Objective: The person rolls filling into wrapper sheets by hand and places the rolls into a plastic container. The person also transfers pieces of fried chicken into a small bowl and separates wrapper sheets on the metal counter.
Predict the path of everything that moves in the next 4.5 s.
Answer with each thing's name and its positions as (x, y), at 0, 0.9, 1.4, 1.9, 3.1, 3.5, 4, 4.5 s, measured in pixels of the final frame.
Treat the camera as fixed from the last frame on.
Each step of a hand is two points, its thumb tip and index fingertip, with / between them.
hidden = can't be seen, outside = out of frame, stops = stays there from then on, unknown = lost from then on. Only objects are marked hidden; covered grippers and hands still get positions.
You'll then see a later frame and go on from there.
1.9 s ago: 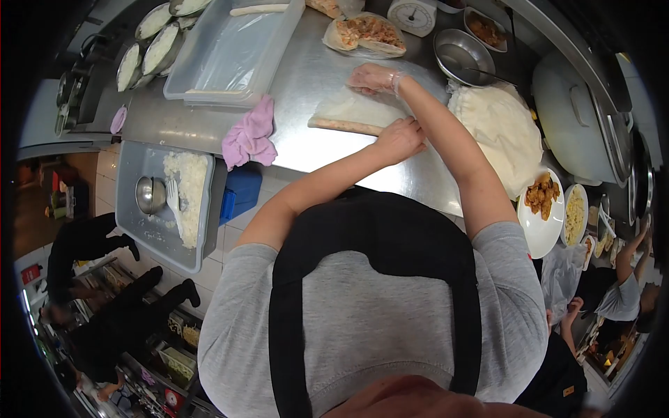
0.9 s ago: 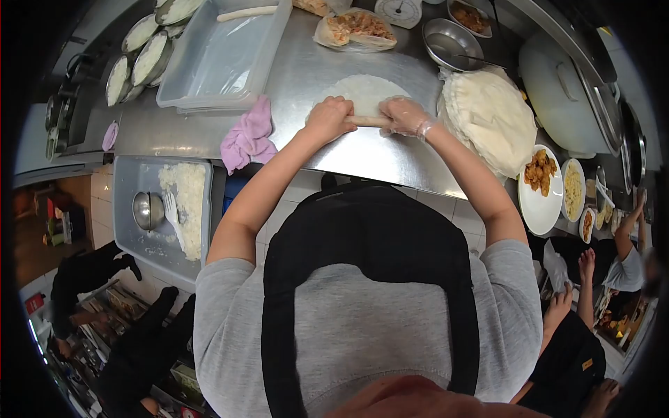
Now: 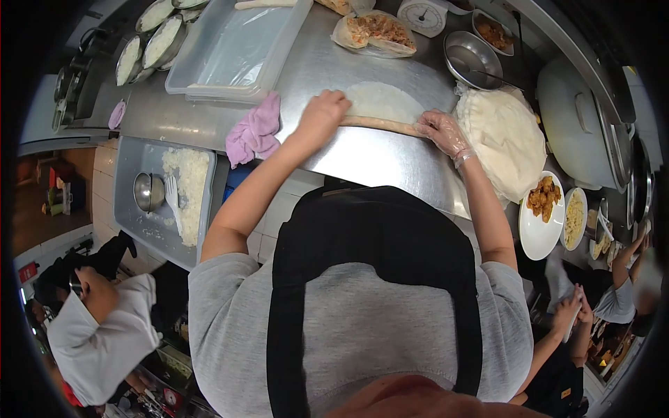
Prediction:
long filled spring roll: (380, 123) (371, 107) (378, 102) (377, 102) (375, 104) (376, 104) (375, 105) (368, 105)
left hand: (346, 119)/(350, 110) (365, 117)/(379, 104) (379, 120)/(390, 102) (380, 125)/(390, 102) (382, 135)/(385, 104) (364, 132)/(361, 103) stops
right hand: (419, 128)/(424, 127) (399, 112)/(396, 104) (444, 62)/(443, 58) (467, 62)/(476, 55) (398, 88)/(415, 78) (464, 63)/(477, 58) (456, 54)/(469, 58) (364, 97)/(377, 86)

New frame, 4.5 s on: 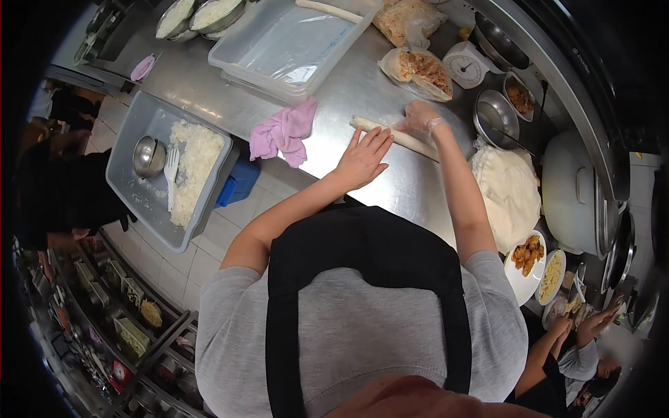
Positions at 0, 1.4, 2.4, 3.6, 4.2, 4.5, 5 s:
long filled spring roll: (398, 137) (408, 131) (399, 146) (460, 140) (470, 145) (456, 135) (458, 138)
left hand: (385, 165)/(391, 136) (393, 135)/(406, 128) (411, 148)/(420, 139) (493, 143)/(492, 143) (512, 136)/(521, 95) (501, 128)/(485, 131) (487, 139)/(478, 135)
right hand: (393, 128)/(406, 121) (426, 136)/(426, 132) (463, 148)/(461, 142) (506, 149)/(507, 130) (464, 146)/(452, 135) (483, 148)/(485, 131) (474, 137)/(481, 119)

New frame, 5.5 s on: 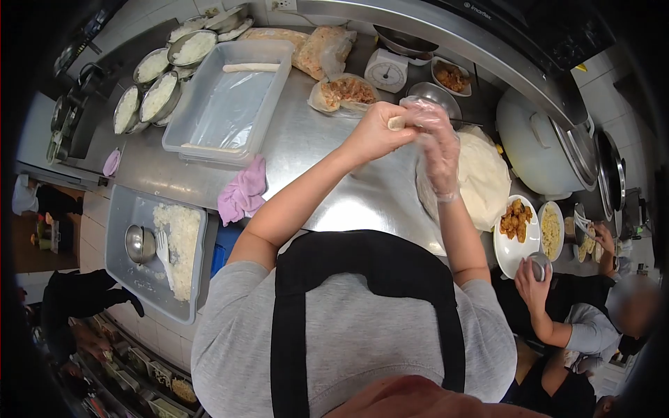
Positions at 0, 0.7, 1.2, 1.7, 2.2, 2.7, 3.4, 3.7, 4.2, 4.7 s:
long filled spring roll: (380, 142) (377, 149) (362, 121) (372, 147) (372, 151) (377, 156) (376, 140) (370, 154) (358, 155) (269, 106)
left hand: (418, 137)/(416, 136) (418, 143)/(414, 139) (267, 90)/(324, 86) (403, 135)/(397, 134) (403, 136)/(402, 132) (412, 142)/(412, 140) (410, 129)/(400, 134) (412, 144)/(411, 144) (396, 132)/(396, 129) (188, 180)/(191, 160)
right hand: (411, 143)/(403, 123) (396, 146)/(393, 123) (413, 131)/(402, 115) (405, 131)/(400, 113) (383, 140)/(383, 117) (385, 147)/(383, 123) (405, 147)/(403, 119) (392, 146)/(390, 128) (373, 145)/(372, 118) (259, 111)/(255, 107)

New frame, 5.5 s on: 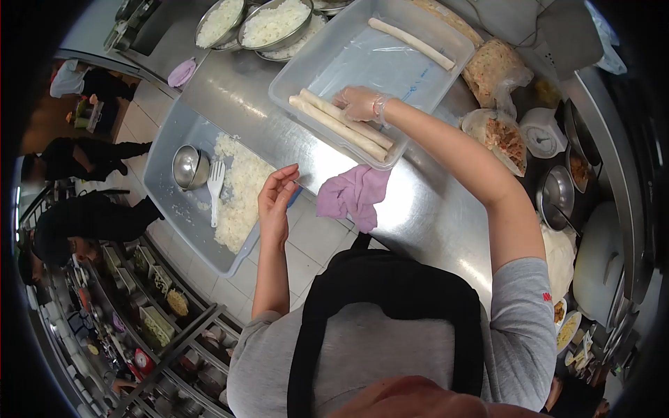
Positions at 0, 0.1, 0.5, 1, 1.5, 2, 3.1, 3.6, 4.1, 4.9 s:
thin round wrapper sheet: hidden hidden hidden (552, 275) (567, 292) (461, 228) (470, 243) (513, 226) (528, 199) (533, 204)
left hand: (291, 182)/(292, 167) (298, 182)/(297, 166) (416, 220)/(424, 205) (535, 276)/(544, 280) (593, 292)/(596, 295) (419, 195)/(422, 174) (458, 229)/(459, 219) (513, 220)/(520, 195) (512, 218)/(522, 205) (518, 256)/(524, 248)
right hand: (347, 114)/(336, 109) (346, 107)/(339, 101) (530, 208)/(526, 205) (518, 298)/(547, 289) (562, 314)/(578, 308) (518, 222)/(525, 213) (487, 237)/(500, 223) (536, 237)/(547, 226) (535, 288)/(544, 279) (538, 289)/(545, 284)

